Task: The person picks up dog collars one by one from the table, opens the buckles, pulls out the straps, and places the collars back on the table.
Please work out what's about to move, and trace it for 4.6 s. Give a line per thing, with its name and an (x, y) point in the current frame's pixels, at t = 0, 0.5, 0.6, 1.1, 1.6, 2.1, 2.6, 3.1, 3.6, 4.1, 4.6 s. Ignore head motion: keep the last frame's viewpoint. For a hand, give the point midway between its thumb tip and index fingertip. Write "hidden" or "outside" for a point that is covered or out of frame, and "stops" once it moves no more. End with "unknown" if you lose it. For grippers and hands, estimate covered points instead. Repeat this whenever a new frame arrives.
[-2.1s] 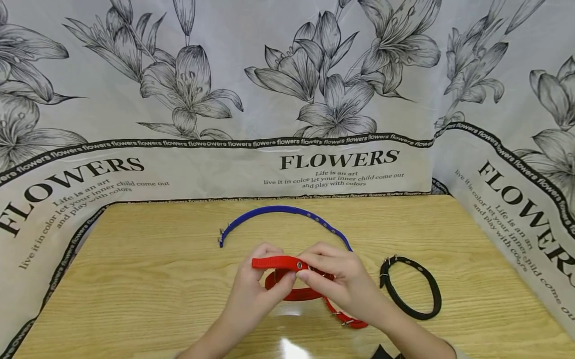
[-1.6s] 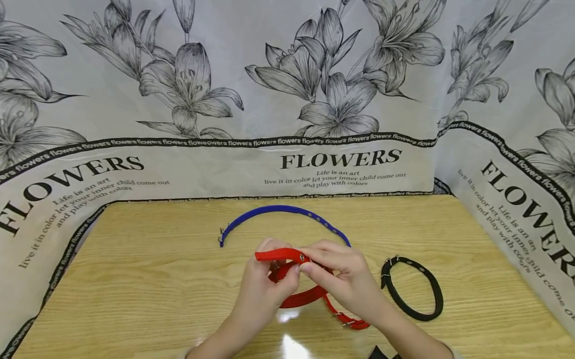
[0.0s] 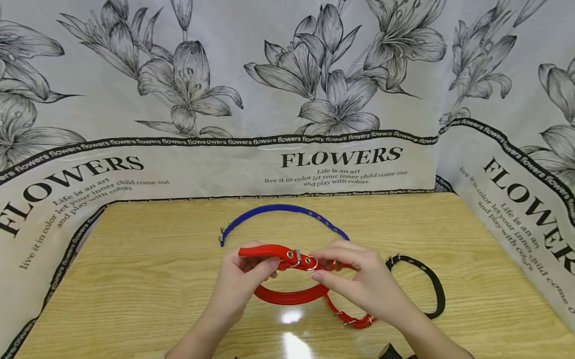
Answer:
red dog collar: (287, 269) (287, 269) (287, 270) (292, 275) (293, 273) (296, 277) (297, 277) (298, 281) stops
left hand: (291, 256) (280, 260) (280, 261) (284, 264) (286, 264) (287, 268) (289, 269) (285, 266) (284, 265) (286, 267) (280, 260)
right hand: (319, 268) (324, 269) (326, 270) (324, 274) (322, 270) (322, 276) (324, 273) (323, 272) (323, 274) (328, 273) (334, 272)

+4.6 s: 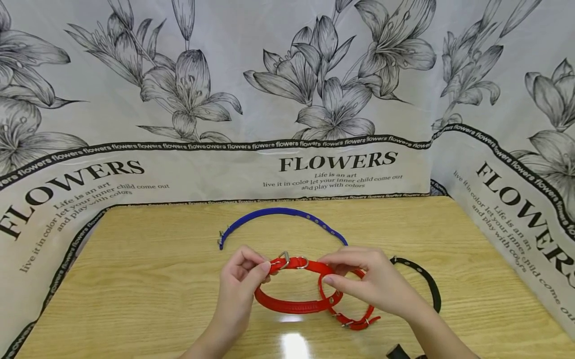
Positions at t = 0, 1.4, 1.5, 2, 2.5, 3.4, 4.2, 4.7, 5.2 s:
red dog collar: (295, 282) (285, 265) (285, 259) (294, 258) (294, 245) (294, 241) (289, 224) (290, 215) (289, 216)
left hand: (278, 260) (223, 226) (221, 226) (234, 248) (227, 253) (229, 265) (234, 248) (237, 238) (239, 240)
right hand: (331, 271) (371, 217) (376, 214) (375, 216) (377, 221) (376, 257) (366, 244) (366, 232) (361, 236)

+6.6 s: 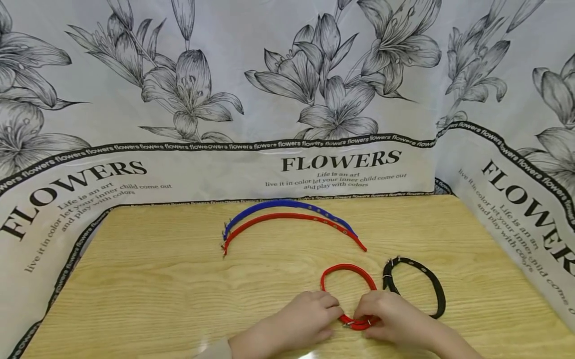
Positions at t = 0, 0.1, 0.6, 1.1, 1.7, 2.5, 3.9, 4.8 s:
red dog collar: (349, 297) (349, 297) (345, 299) (338, 290) (329, 280) (303, 290) (296, 279) (296, 285)
left hand: (346, 321) (345, 320) (340, 316) (332, 299) (315, 278) (313, 284) (306, 270) (309, 278)
right hand: (367, 326) (366, 327) (364, 329) (357, 313) (348, 283) (320, 277) (318, 275) (308, 281)

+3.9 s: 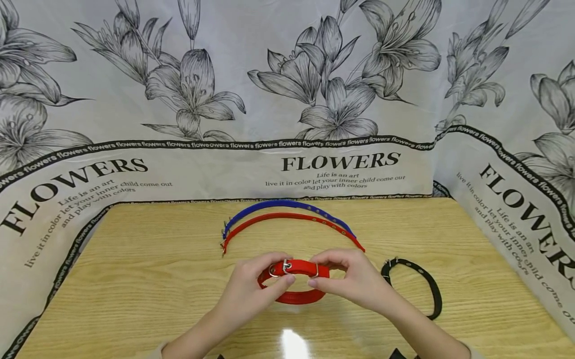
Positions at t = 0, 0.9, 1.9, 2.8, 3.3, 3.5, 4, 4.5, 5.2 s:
left hand: (305, 269) (308, 276) (304, 277) (291, 264) (303, 266) (297, 268) (295, 274) (299, 277) (305, 277)
right hand: (317, 274) (307, 279) (302, 278) (307, 272) (308, 274) (312, 272) (315, 271) (305, 276) (303, 276)

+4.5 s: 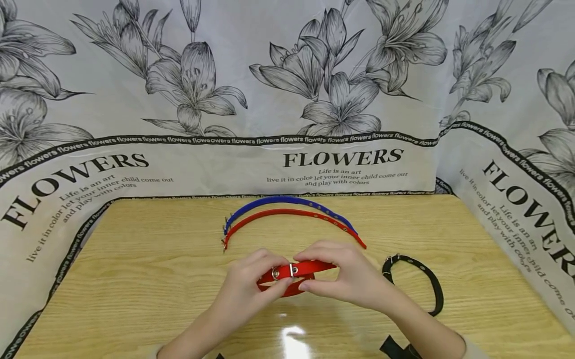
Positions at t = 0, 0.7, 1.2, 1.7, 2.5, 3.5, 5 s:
right hand: (307, 273) (305, 272) (308, 271) (314, 266) (307, 271) (306, 270) (323, 270)

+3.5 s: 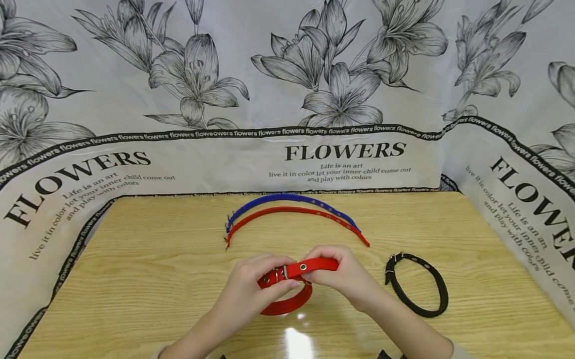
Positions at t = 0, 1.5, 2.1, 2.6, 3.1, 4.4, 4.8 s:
left hand: (309, 274) (294, 269) stops
right hand: (309, 270) (326, 269) (319, 273) (322, 269) stops

